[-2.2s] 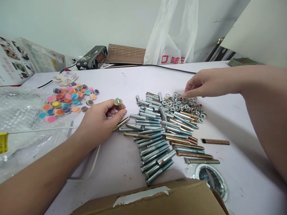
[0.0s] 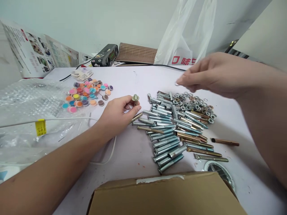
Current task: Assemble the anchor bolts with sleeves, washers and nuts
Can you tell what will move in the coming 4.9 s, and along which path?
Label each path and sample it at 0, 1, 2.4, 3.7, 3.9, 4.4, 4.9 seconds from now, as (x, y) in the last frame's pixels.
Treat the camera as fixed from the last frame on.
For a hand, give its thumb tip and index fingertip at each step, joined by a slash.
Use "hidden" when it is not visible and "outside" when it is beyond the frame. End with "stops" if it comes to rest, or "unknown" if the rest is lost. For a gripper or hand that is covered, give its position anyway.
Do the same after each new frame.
brass anchor bolt: (135, 100) (132, 102) (133, 103) (132, 103) (132, 104) stops
brass expansion sleeve: (135, 103) (133, 105) (133, 106) (132, 106) stops
split spring washer: (177, 84) (136, 98) (137, 99) (137, 99) (138, 100) (138, 100) hidden
brass hex nut: hidden hidden (130, 101) (130, 100) (131, 101) (124, 103) (125, 104)
right hand: (175, 83)/(184, 89) (194, 77)/(196, 79) (144, 101)/(137, 103) (143, 87)/(148, 107) (133, 90)/(144, 108) (119, 85)/(147, 111) (139, 103)/(134, 110)

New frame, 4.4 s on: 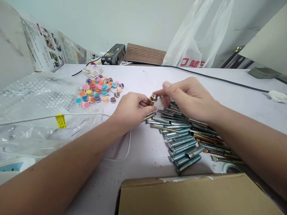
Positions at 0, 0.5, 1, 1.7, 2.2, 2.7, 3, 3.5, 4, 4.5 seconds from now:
brass anchor bolt: (152, 100) (152, 101) (152, 101) (158, 96) (236, 100) (270, 102) (271, 102) (274, 100) stops
brass expansion sleeve: (152, 102) (152, 103) (152, 103) (158, 96) (237, 101) (271, 103) (272, 102) (275, 100) stops
brass hex nut: (154, 96) (153, 97) (154, 97) (164, 89) hidden hidden hidden (266, 95) stops
left hand: (156, 108)/(153, 109) (155, 108)/(153, 110) (156, 109)/(152, 112) (159, 103)/(156, 108) (154, 106)/(153, 111) (154, 106)/(151, 112) (155, 106)/(152, 112) (154, 106)/(152, 112) (151, 117)/(152, 118) (157, 109)/(154, 111)
right hand: (152, 77)/(168, 108) (160, 99)/(153, 106) (156, 98)/(155, 96) (163, 87)/(162, 94) unknown

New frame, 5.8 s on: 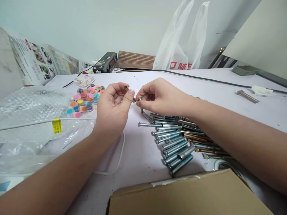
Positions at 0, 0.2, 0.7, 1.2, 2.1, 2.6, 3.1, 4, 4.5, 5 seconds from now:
brass anchor bolt: (136, 100) (136, 99) (138, 92) (140, 100) stops
brass expansion sleeve: (129, 91) (129, 89) (137, 91) (140, 102) stops
left hand: (135, 91)/(128, 87) (134, 89)/(129, 84) (141, 98)/(142, 88) (142, 107)/(142, 103) (144, 108)/(142, 108) (145, 107)/(142, 109) (144, 108)/(141, 110) stops
right hand: (142, 103)/(143, 109) (140, 106)/(151, 109) (142, 107)/(148, 112) unknown

